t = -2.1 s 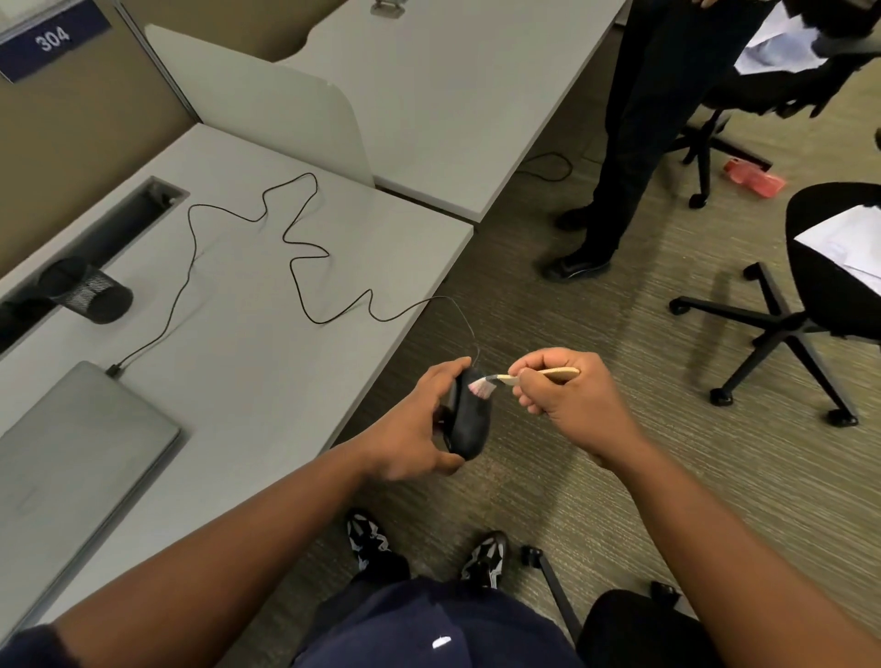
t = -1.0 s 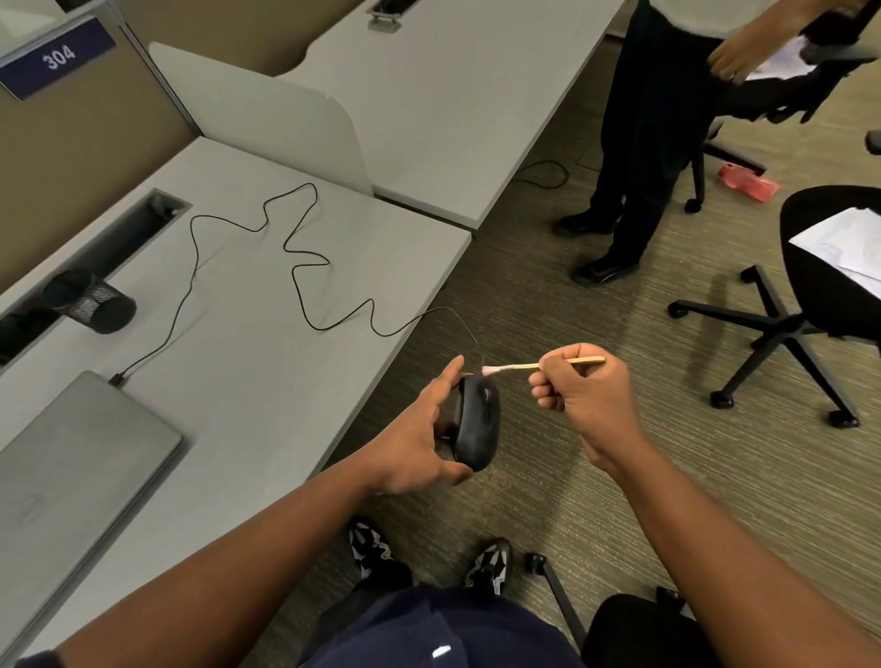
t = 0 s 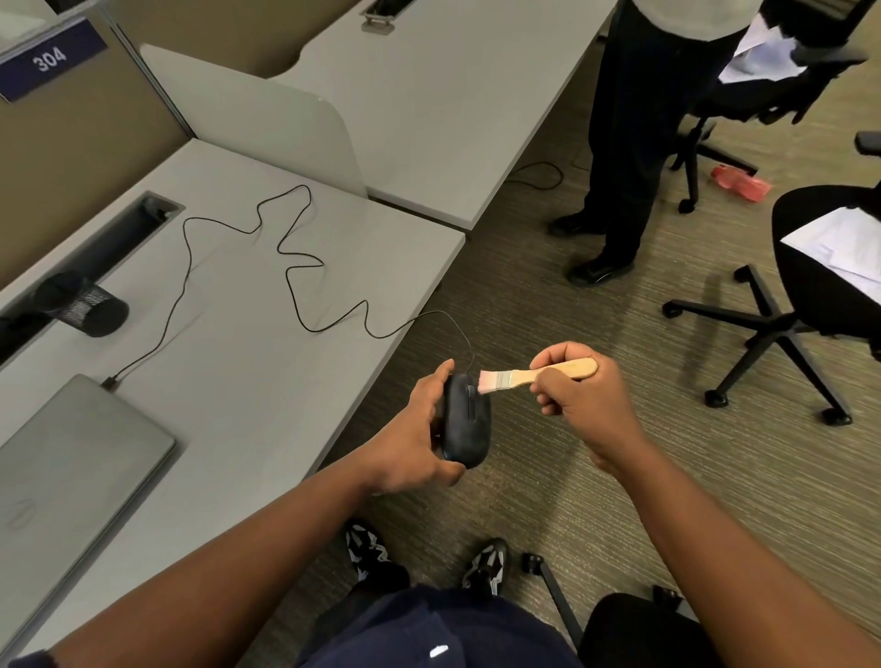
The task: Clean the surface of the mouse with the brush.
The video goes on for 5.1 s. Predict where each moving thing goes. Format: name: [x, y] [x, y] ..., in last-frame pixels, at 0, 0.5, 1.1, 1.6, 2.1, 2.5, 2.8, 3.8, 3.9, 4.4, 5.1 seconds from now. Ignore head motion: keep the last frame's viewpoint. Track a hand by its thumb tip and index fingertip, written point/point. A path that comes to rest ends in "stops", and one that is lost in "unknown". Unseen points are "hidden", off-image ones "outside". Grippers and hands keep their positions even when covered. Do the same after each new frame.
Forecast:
black wired computer mouse: [467, 420] [470, 429] [476, 424] [469, 415] [472, 409] [462, 410] [461, 413] [454, 405] [457, 404] [459, 405] [464, 408]
small wooden brush with pink bristles: [537, 373] [526, 372] [528, 364] [538, 358] [524, 383] [521, 381] [523, 380] [523, 387] [530, 359] [531, 355] [527, 362]
right hand: [538, 378]/[529, 375] [531, 367]/[519, 370] [530, 361]/[521, 360] [542, 347]/[534, 352] [521, 367]/[514, 376] [522, 364]/[514, 373] [523, 361]/[514, 368] [529, 364]/[513, 375] [533, 351]/[519, 355] stops

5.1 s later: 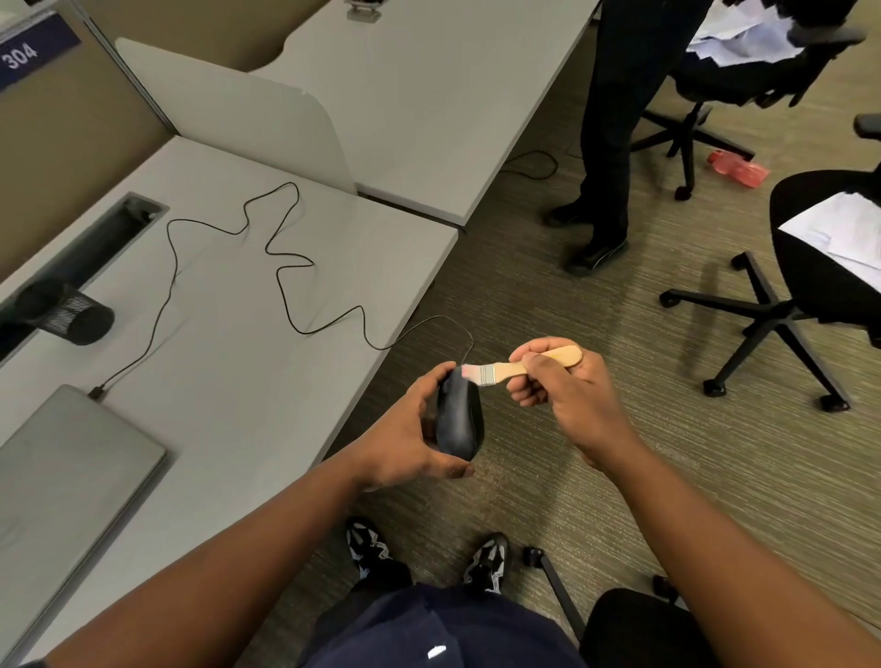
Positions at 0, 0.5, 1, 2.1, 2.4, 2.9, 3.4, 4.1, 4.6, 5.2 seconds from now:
black wired computer mouse: [458, 413] [448, 407] [446, 412] [433, 387] [436, 388] [434, 383] [432, 383] [425, 382] [429, 382] [425, 376]
small wooden brush with pink bristles: [522, 366] [516, 399] [515, 412] [508, 401] [514, 379] [512, 402] [502, 407] [499, 406] [499, 391] [505, 400]
left hand: [471, 477]/[458, 364] [466, 467]/[451, 355] [466, 475]/[453, 369] [454, 433]/[431, 358] [457, 435]/[433, 356] [455, 424]/[431, 356] [452, 423]/[429, 359] [447, 413]/[433, 363] stops
right hand: [524, 355]/[509, 360] [523, 383]/[504, 398] [521, 394]/[503, 407] [512, 392]/[495, 397] [521, 370]/[502, 371] [518, 382]/[500, 388] [508, 394]/[490, 401] [503, 398]/[485, 402] [504, 384]/[485, 381] [506, 393]/[490, 393]

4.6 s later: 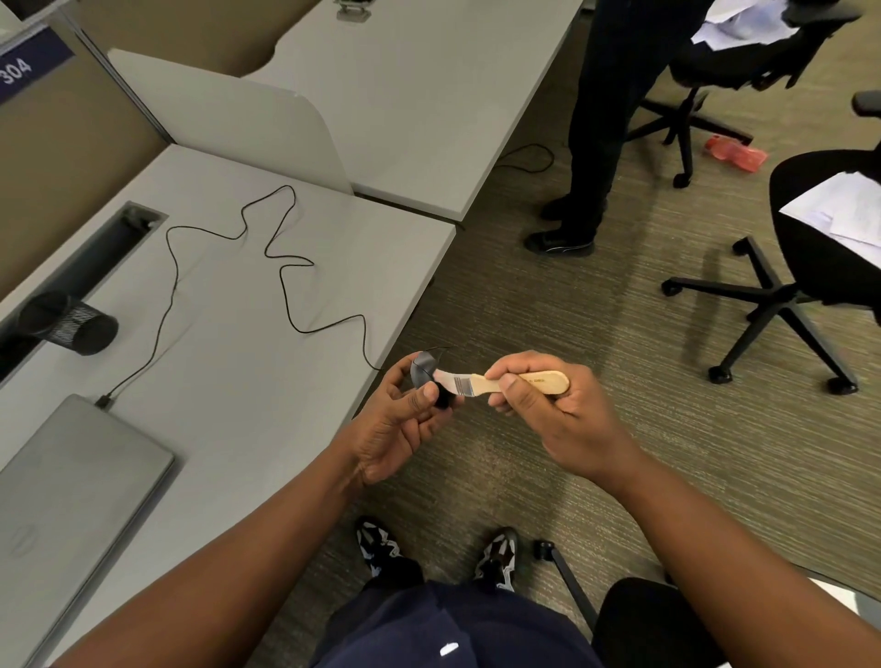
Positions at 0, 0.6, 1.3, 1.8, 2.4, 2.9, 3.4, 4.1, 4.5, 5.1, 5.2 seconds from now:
black wired computer mouse: [431, 377] [426, 372] [432, 383] [433, 388] [436, 388] [442, 398] [436, 402] stops
small wooden brush with pink bristles: [500, 383] [506, 391] [526, 378] [503, 394] [498, 397] [504, 361] [509, 367] [500, 372] [518, 376] [522, 376] [517, 361]
left hand: [450, 402]/[437, 360] [448, 404]/[440, 356] [435, 404]/[447, 351] [425, 362]/[445, 348] [427, 362]/[449, 346] [440, 363]/[468, 369] [435, 369]/[457, 363] [435, 373]/[458, 360] stops
right hand: [505, 375]/[486, 373] [507, 385]/[491, 385] [528, 391]/[518, 373] [505, 402]/[493, 390] [501, 404]/[485, 398] [506, 367]/[499, 355] [511, 369]/[502, 359] [503, 377]/[493, 370] [515, 376]/[506, 372] [519, 369]/[511, 370] [517, 360]/[509, 355]

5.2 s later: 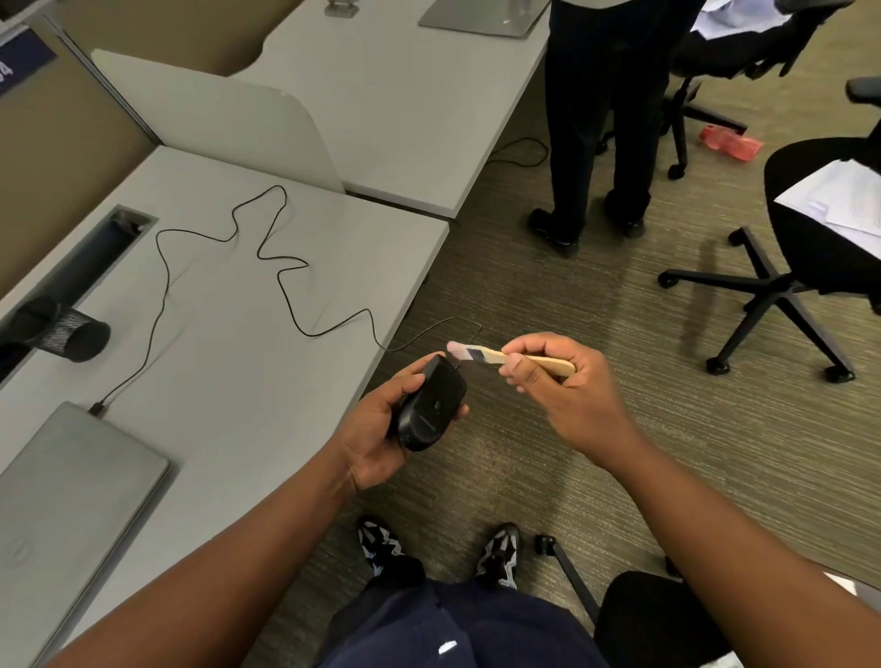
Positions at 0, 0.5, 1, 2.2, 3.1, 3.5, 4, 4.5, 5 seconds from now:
black wired computer mouse: [429, 404] [422, 398] [436, 412] [451, 414] [444, 405] [443, 400] [439, 399] [443, 404] [447, 405]
small wooden brush with pink bristles: [511, 359] [514, 394] [519, 368] [516, 363] [521, 373] [523, 376] [514, 370] [505, 364] [505, 364]
left hand: [430, 379]/[448, 359] [427, 385]/[439, 360] [441, 410]/[451, 368] [454, 451]/[465, 389] [450, 446]/[455, 377] [450, 441]/[450, 372] [447, 438]/[448, 370] [445, 440]/[450, 372] [448, 442]/[454, 376]
right hand: [511, 359]/[502, 354] [516, 390]/[507, 389] [514, 371]/[512, 364] [510, 369]/[503, 362] [521, 368]/[506, 363] [522, 380]/[506, 378] [516, 375]/[499, 370] [506, 374]/[490, 364] [496, 369]/[492, 367]

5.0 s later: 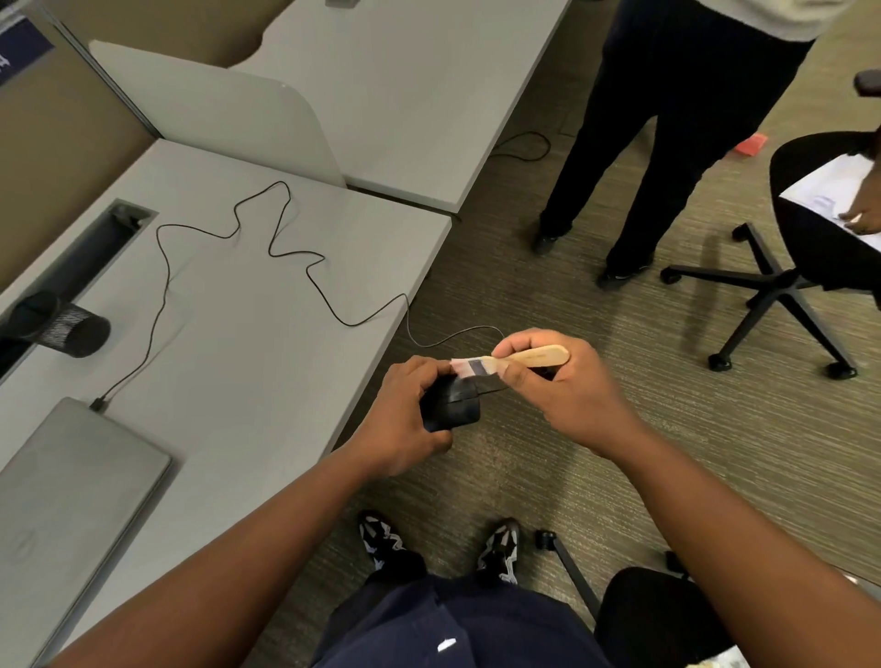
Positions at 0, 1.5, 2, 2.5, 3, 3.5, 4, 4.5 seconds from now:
small wooden brush with pink bristles: [509, 361] [514, 371] [512, 368] [516, 369] [526, 380] [520, 390] [504, 393] [488, 403]
left hand: [451, 439]/[458, 372] [451, 453]/[429, 328] [453, 450]/[423, 320] [452, 447]/[421, 322] [451, 449]/[418, 328] [450, 447]/[436, 355] [452, 440]/[407, 318] [453, 443]/[413, 326]
right hand: [500, 366]/[496, 364] [505, 379]/[493, 379] [508, 372]/[495, 371] [510, 373]/[498, 373] [524, 373]/[509, 380] [517, 383]/[506, 395] [503, 394]/[489, 403] [488, 406]/[472, 413]

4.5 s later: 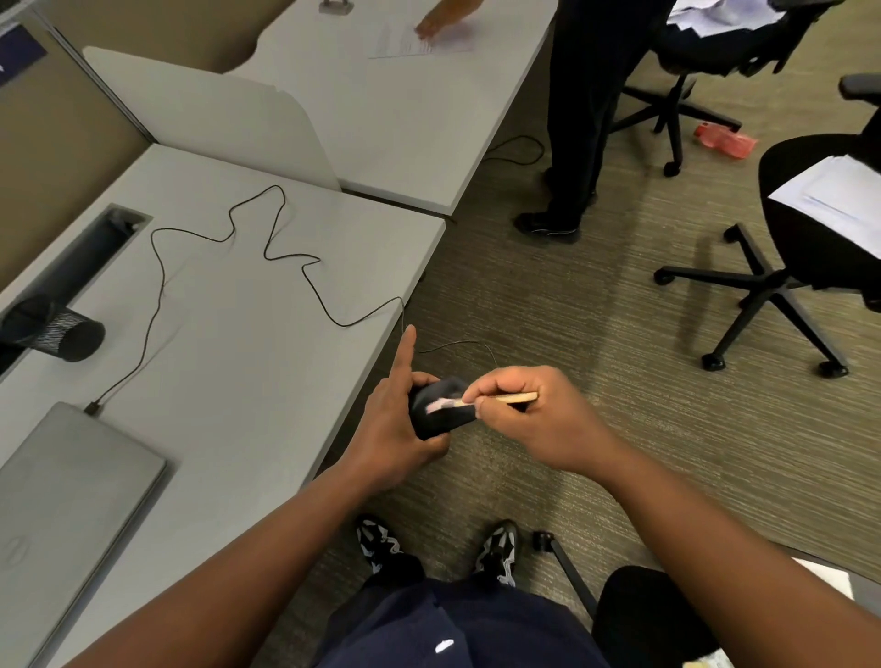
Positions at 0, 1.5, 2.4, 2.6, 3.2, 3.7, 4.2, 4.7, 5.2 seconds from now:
small wooden brush with pink bristles: [482, 401] [491, 388] [505, 388] [519, 380] [499, 398] [506, 380] [518, 387] [506, 390] [505, 385]
left hand: [448, 442]/[407, 326] [449, 441]/[435, 344] [445, 443]/[428, 332] [445, 442]/[425, 331] [446, 452]/[433, 338] [448, 439]/[421, 334] [445, 437]/[422, 341] [446, 443]/[428, 360] [445, 441]/[427, 352]
right hand: [481, 404]/[465, 410] [490, 401]/[474, 392] [518, 402]/[495, 396] [522, 393]/[501, 388] [510, 411]/[487, 408] [509, 395]/[492, 387] [526, 399]/[505, 394] [516, 405]/[494, 398] [515, 399]/[492, 389]

